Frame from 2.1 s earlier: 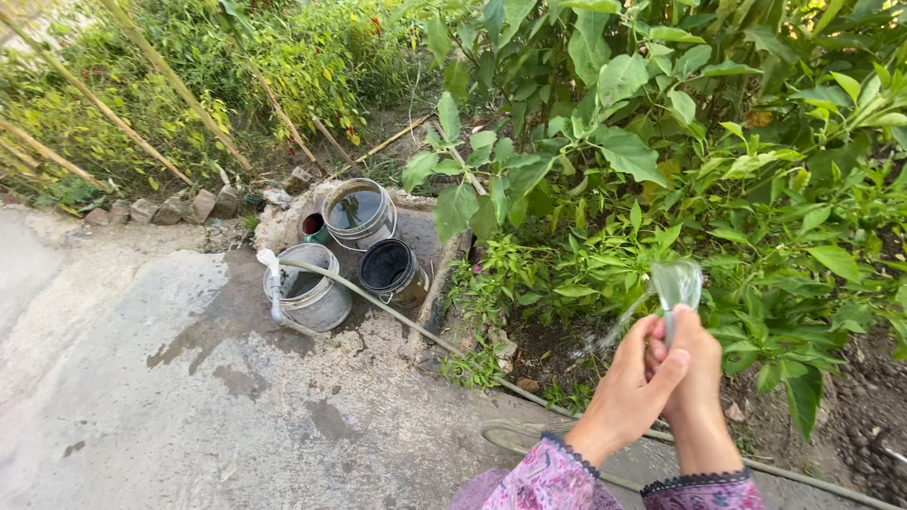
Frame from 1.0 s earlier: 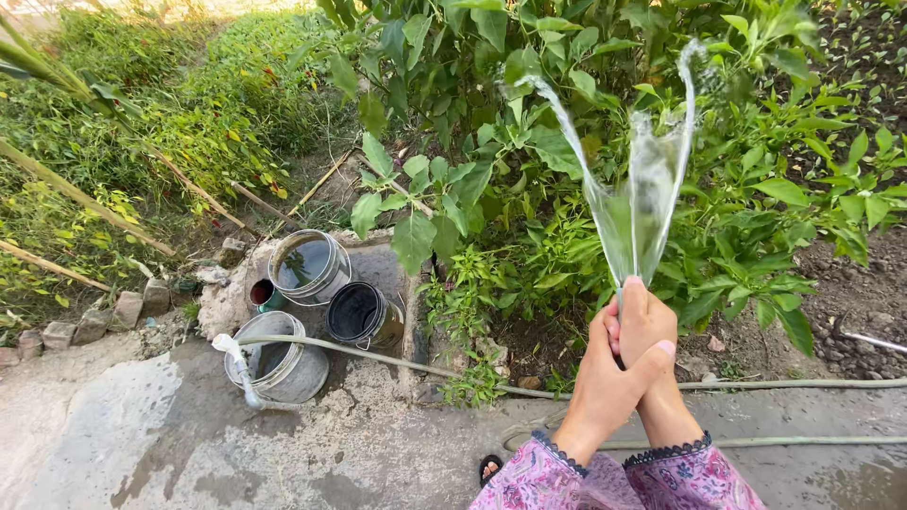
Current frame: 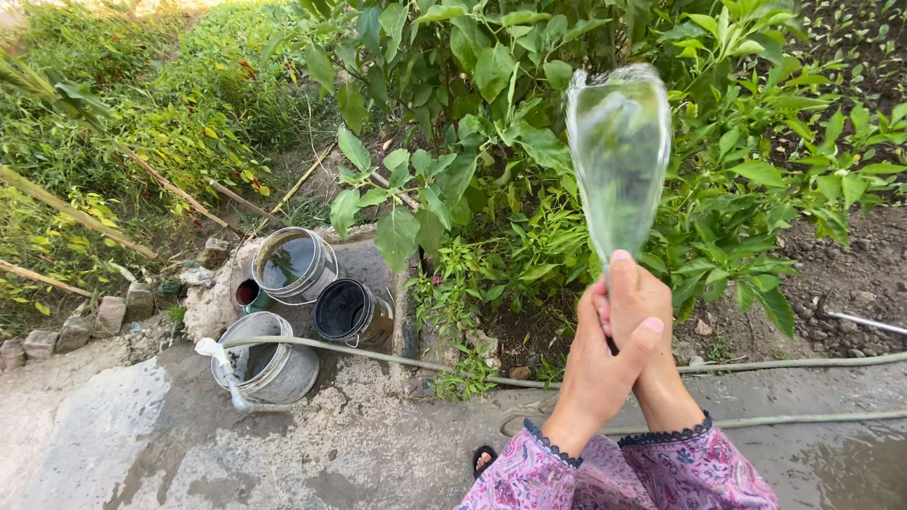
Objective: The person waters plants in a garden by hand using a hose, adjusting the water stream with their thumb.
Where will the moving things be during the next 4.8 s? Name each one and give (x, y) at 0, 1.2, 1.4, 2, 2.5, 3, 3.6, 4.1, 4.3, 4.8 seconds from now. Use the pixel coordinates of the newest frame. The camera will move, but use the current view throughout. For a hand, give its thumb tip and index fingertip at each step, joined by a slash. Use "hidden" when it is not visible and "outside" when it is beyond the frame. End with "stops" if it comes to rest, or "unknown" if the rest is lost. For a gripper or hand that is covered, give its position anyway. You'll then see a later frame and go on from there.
green garden hose: (607, 292) (619, 307) (603, 311) (581, 311) (600, 324) (648, 321) (631, 347) (634, 431) (678, 472) outside
left hand: (654, 329)/(604, 279) (652, 349)/(603, 298) (635, 347)/(589, 305) (616, 344)/(563, 311) (641, 343)/(594, 325) (691, 349)/(634, 323) (668, 385)/(615, 348) (661, 500)/(611, 427) outside/(651, 458) outside
right hand: (621, 256)/(603, 294) (603, 282)/(598, 316) (588, 287)/(584, 320) (566, 290)/(561, 325) (583, 307)/(590, 339) (632, 301)/(631, 338) (616, 326)/(613, 362) (621, 405)/(607, 438) (662, 436)/(643, 471) outside

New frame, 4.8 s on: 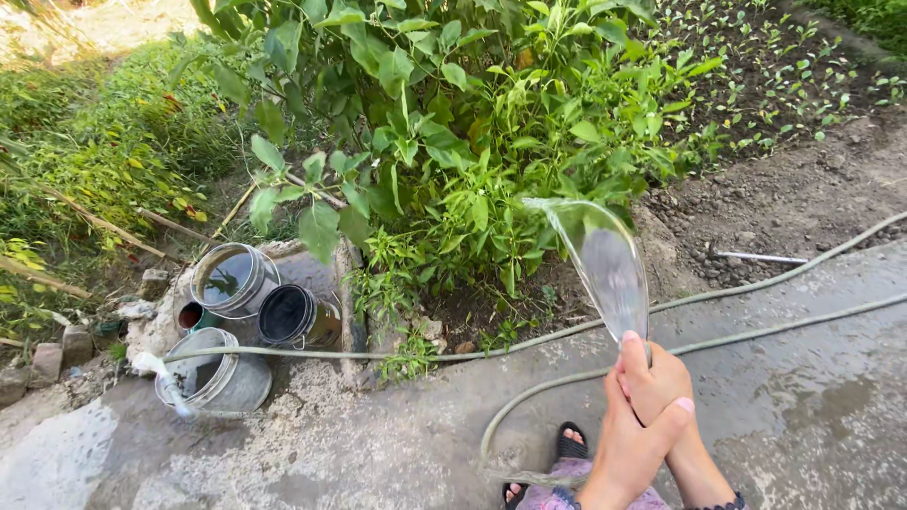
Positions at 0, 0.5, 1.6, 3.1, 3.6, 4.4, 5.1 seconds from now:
green garden hose: (646, 360) (696, 369) (684, 344) (665, 183) (631, 178) (613, 191) (620, 193)
left hand: (685, 407)/(628, 357) (750, 427)/(672, 366) (747, 403)/(670, 336) (744, 197)/(637, 193) (693, 181)/(611, 190) (676, 188)/(609, 193) (675, 195)/(609, 197)
right hand: (630, 338)/(625, 372) (673, 346)/(667, 380) (658, 320)/(653, 356) (648, 142)/(645, 178) (610, 141)/(612, 176) (599, 164)/(601, 197) (594, 174)/(601, 207)

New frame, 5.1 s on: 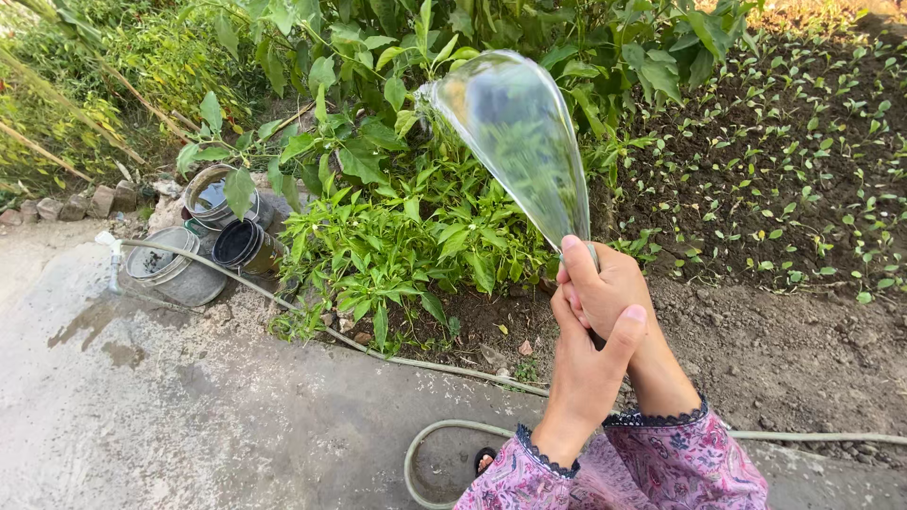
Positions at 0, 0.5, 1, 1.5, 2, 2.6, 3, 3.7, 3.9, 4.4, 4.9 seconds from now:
green garden hose: (588, 276) (592, 275) (599, 274) (580, 259) (529, 227) (542, 225) (540, 225) (533, 181) (532, 169) (554, 168) (543, 171)
left hand: (636, 315)/(578, 272) (634, 318)/(582, 277) (637, 320)/(584, 278) (634, 311)/(574, 266) (551, 256)/(538, 240) (573, 256)/(552, 243) (580, 270)/(548, 239) (568, 212)/(547, 196) (565, 199)/(551, 192) (557, 203)/(557, 183) (528, 189)/(524, 138)
right hand: (570, 240)/(566, 280) (575, 241)/(570, 281) (585, 242)/(575, 280) (583, 219)/(567, 261) (538, 177)/(516, 218) (551, 181)/(533, 222) (554, 188)/(537, 226) (541, 137)/(528, 180) (543, 121)/(527, 165) (537, 135)/(529, 172) (525, 158)/(537, 172)

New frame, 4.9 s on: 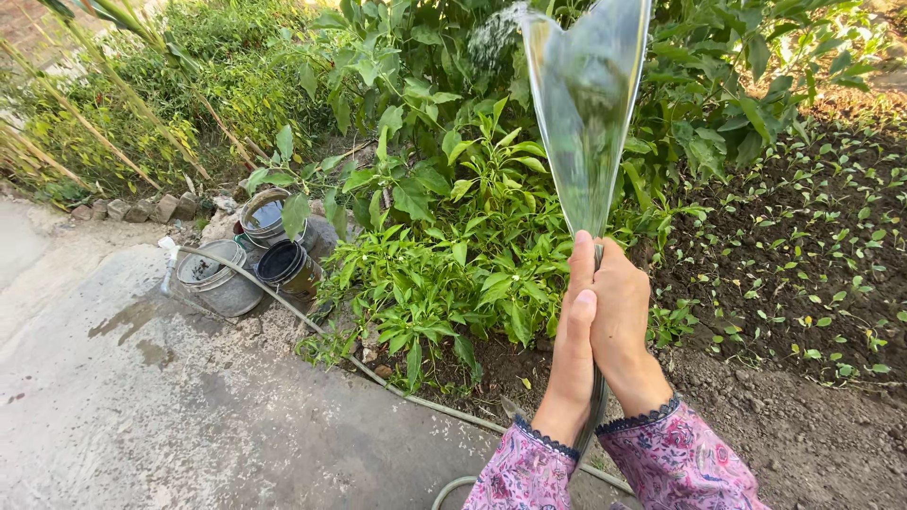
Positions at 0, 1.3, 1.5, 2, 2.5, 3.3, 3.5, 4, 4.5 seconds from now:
green garden hose: (597, 269) (607, 277) (612, 276) (601, 282) (599, 285) stops
left hand: (587, 291)/(582, 236) (611, 307)/(595, 252) (618, 312)/(599, 262) (616, 303)/(609, 292) (593, 303)/(610, 296) (593, 308)/(611, 309) stops
right hand: (578, 252)/(587, 264) (594, 257)/(596, 275) (597, 257)/(597, 275) (608, 249)/(590, 276) (612, 257)/(590, 283) stops

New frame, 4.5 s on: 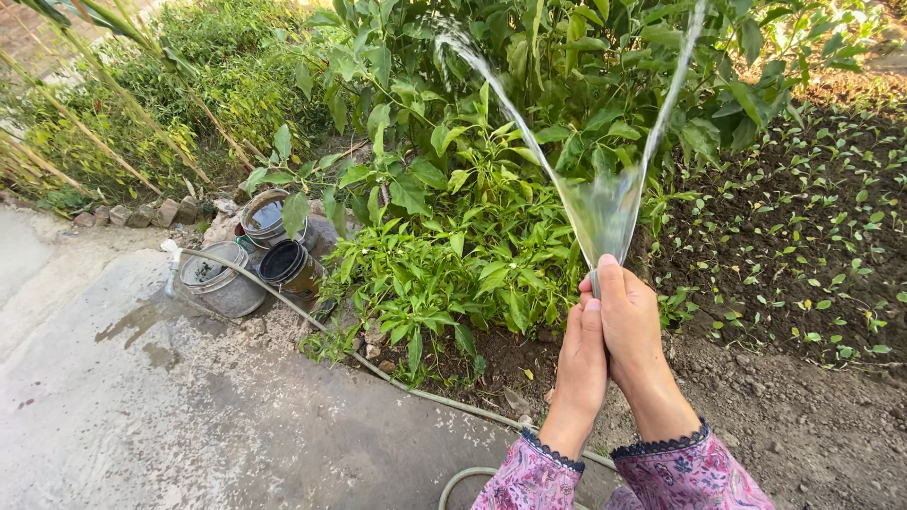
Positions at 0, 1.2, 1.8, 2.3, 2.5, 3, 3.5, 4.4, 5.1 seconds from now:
green garden hose: (595, 288) (592, 289) (587, 289) (583, 290) (573, 289) (492, 291) (479, 291) (484, 307) (354, 313)
left hand: (589, 305)/(610, 303) (588, 308)/(609, 305) (580, 306)/(604, 306) (579, 308)/(601, 306) (568, 307)/(592, 304) (490, 311)/(506, 290) (470, 309)/(497, 307) (475, 323)/(487, 322) (351, 353)/(364, 327)
right hand: (609, 260)/(585, 287) (608, 263)/(584, 291) (597, 262)/(577, 292) (594, 263)/(575, 293) (581, 262)/(565, 291) (493, 264)/(487, 296) (485, 265)/(473, 294) (492, 282)/(475, 308) (351, 275)/(339, 307)

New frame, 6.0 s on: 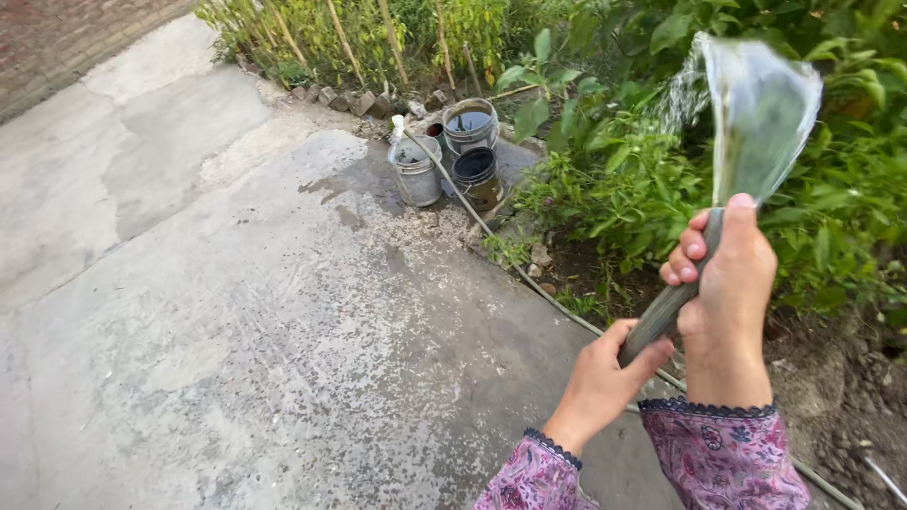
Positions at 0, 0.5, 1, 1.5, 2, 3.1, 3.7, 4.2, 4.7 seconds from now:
green garden hose: (669, 303) (653, 270) (695, 222) (665, 186) (594, 111) (674, 125) (745, 99) (778, 62) (794, 27)
left hand: (665, 349)/(651, 338) (632, 324)/(608, 325) (662, 270)/(645, 277) (591, 227)/(580, 228) (529, 150)/(523, 151) (630, 173)/(632, 173) (768, 58)/(785, 59) (801, 60)/(793, 59) (814, 19)/(813, 25)
right hand: (750, 197)/(704, 224) (742, 166)/(700, 191) (800, 125)/(754, 150) (779, 91)/(739, 112) (698, 24)/(668, 40) (746, 35)/(717, 56) (808, 32)/(776, 55) (804, 42)/(777, 60) (820, 13)/(792, 32)

